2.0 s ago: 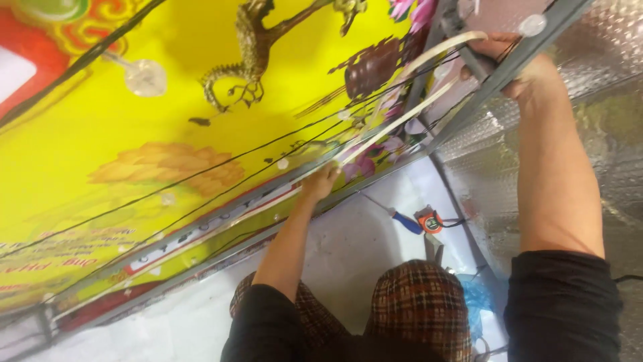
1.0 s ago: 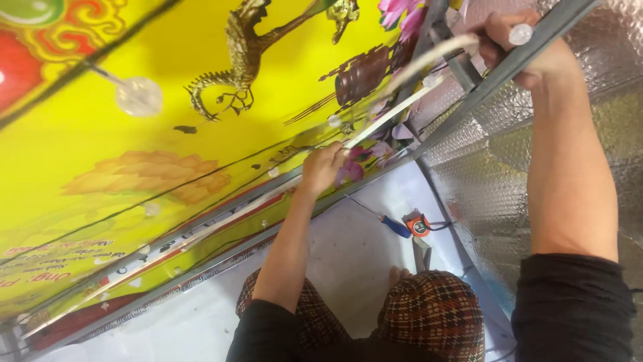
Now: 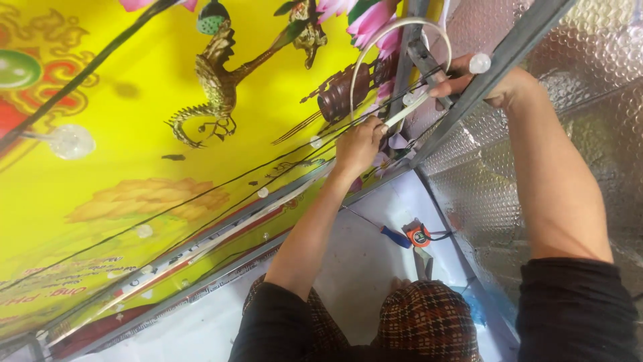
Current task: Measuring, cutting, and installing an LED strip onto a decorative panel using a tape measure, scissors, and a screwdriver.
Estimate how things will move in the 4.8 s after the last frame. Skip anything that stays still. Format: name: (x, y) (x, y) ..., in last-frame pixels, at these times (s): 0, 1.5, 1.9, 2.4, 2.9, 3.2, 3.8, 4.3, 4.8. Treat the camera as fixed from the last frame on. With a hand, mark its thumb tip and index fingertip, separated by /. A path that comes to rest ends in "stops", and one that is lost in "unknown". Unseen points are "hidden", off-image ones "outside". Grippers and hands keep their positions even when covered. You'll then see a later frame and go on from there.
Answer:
white LED strip: (404, 112) (383, 145) (384, 130) (390, 124) (398, 123) (391, 104) (397, 99) (404, 111) (421, 43)
left hand: (382, 128)/(379, 130) (463, 114)/(434, 109) (448, 109)/(413, 88) (434, 101)/(439, 104) (404, 56)/(399, 33) (438, 9)/(434, 19) (453, 8)/(446, 5) (449, 42)/(466, 2) (415, 94)/(408, 88)
right hand: (438, 97)/(438, 88) (433, 89)/(425, 72) (422, 85)/(425, 81) (428, 87)/(430, 80) (436, 92)/(422, 73) (436, 61)/(424, 60) (421, 81)/(416, 83) (425, 77)/(426, 83) (442, 67)/(435, 81)

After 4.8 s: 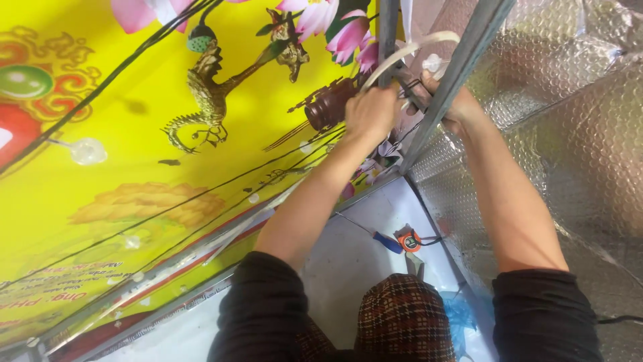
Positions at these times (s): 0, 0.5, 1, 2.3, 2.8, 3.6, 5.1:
white LED strip: (402, 52) (402, 55) (395, 38) (380, 67) (379, 76) (294, 188) (412, 92)
left hand: (398, 101)/(391, 95) (401, 100)/(397, 96) (380, 82)/(381, 77) (377, 117)/(380, 118) (392, 117)/(393, 118) (423, 67)/(419, 79) (408, 95)/(408, 99)
right hand: (421, 75)/(416, 89) (412, 77)/(418, 100) (413, 72)/(410, 72) (408, 100)/(418, 94) (399, 98)/(416, 93) (407, 100)/(424, 101) (425, 75)/(429, 87)

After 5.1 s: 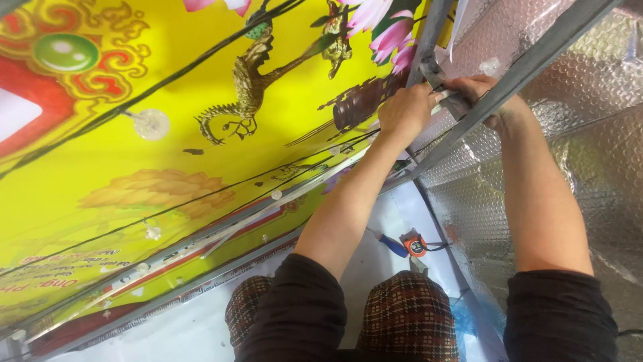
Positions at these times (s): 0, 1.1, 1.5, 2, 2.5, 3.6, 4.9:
white LED strip: (438, 97) (437, 96) (436, 99) (432, 96) (433, 96) (431, 99) (394, 121)
left hand: (437, 98)/(433, 102) (433, 100)/(427, 103) (432, 113)/(425, 105) (427, 107)/(422, 100) (427, 106)/(423, 106) (423, 110)/(423, 105) (413, 58)/(409, 49)
right hand: (451, 81)/(454, 93) (454, 72)/(452, 60) (441, 79)/(438, 68) (438, 69)/(436, 63) (438, 66)/(435, 62) (429, 75)/(430, 70) (497, 73)/(471, 88)

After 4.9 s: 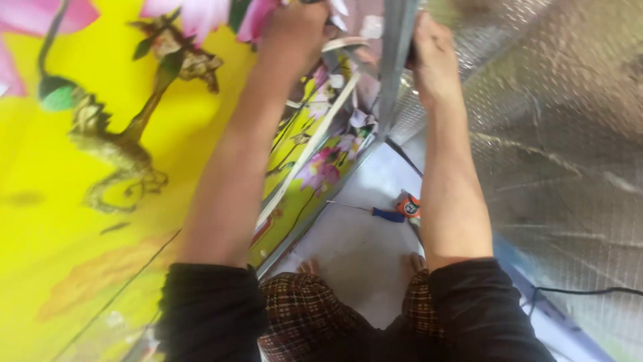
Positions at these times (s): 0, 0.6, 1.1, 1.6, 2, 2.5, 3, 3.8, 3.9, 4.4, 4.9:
white LED strip: (337, 106) (347, 107) (353, 110) (348, 115) (334, 96) (325, 94) (330, 89) (337, 48) (326, 126) (323, 90) (321, 95)
left hand: (331, 30)/(324, 20) (332, 18)/(322, 31) (320, 1)/(324, 11) (315, 53)/(306, 24) (329, 148)/(324, 125) (307, 134)/(305, 115) (311, 124)/(306, 114) (337, 71)/(338, 65) (336, 40)/(334, 53) (338, 36)/(339, 57) (330, 49)/(334, 68)
right hand: (423, 17)/(404, 41) (376, 40)/(372, 48) (377, 47)/(364, 42) (360, 57)/(361, 40) (356, 36)/(347, 20) (352, 35)/(342, 16) (353, 69)/(344, 50) (355, 63)/(344, 46) (353, 60)/(340, 45) (349, 58)/(341, 37) (348, 59)/(345, 37)

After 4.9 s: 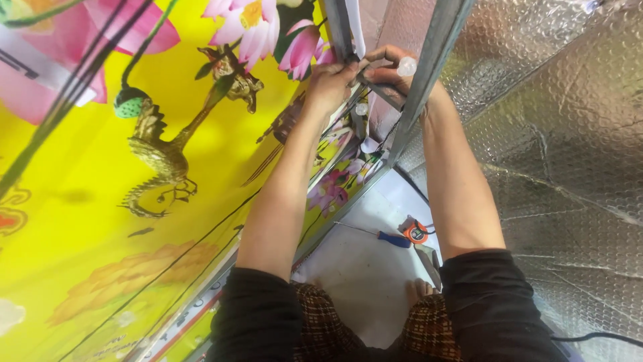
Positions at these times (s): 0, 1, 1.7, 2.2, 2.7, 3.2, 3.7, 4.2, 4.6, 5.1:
white LED strip: (342, 109) (341, 113) (342, 104) (347, 108) (362, 66) (362, 72) stops
left hand: (354, 67)/(356, 84) (355, 71)/(358, 80) (351, 67)/(359, 62) (358, 69)/(364, 77) (353, 78)/(349, 59) (360, 77)/(363, 53) (360, 76)/(364, 53) (361, 73)/(366, 53) (358, 75)/(362, 59) (361, 67)/(361, 53)
right hand: (369, 76)/(368, 56) (414, 78)/(421, 71) (442, 61)/(437, 50) (403, 45)/(401, 42) (377, 60)/(366, 48) (375, 58)/(370, 49) (376, 59)/(371, 49) (384, 54)/(376, 47) (372, 59)/(370, 56) (370, 54)/(362, 56)

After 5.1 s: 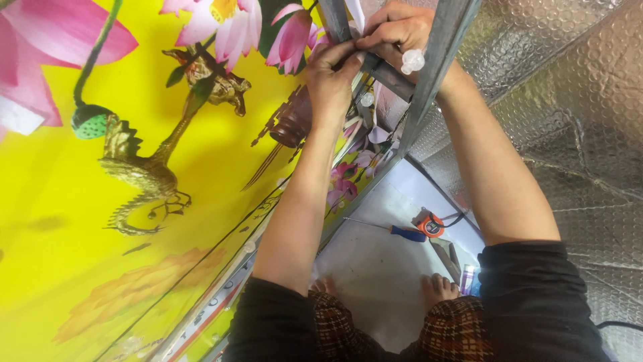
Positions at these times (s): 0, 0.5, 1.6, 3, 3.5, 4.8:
white LED strip: (358, 62) (356, 80) (355, 81) (348, 139) (362, 89) (360, 91)
blue-handled screwdriver: (396, 230) (396, 230) (396, 230) (525, 9) outside hidden
left hand: (360, 57)/(359, 42) (357, 56)/(355, 39) (359, 53)/(353, 47) (361, 60)/(357, 52) (366, 66)/(362, 59) (363, 68)/(361, 61)
right hand: (369, 42)/(360, 45) (367, 45)/(360, 45) (373, 60)/(359, 40) outside outside unknown

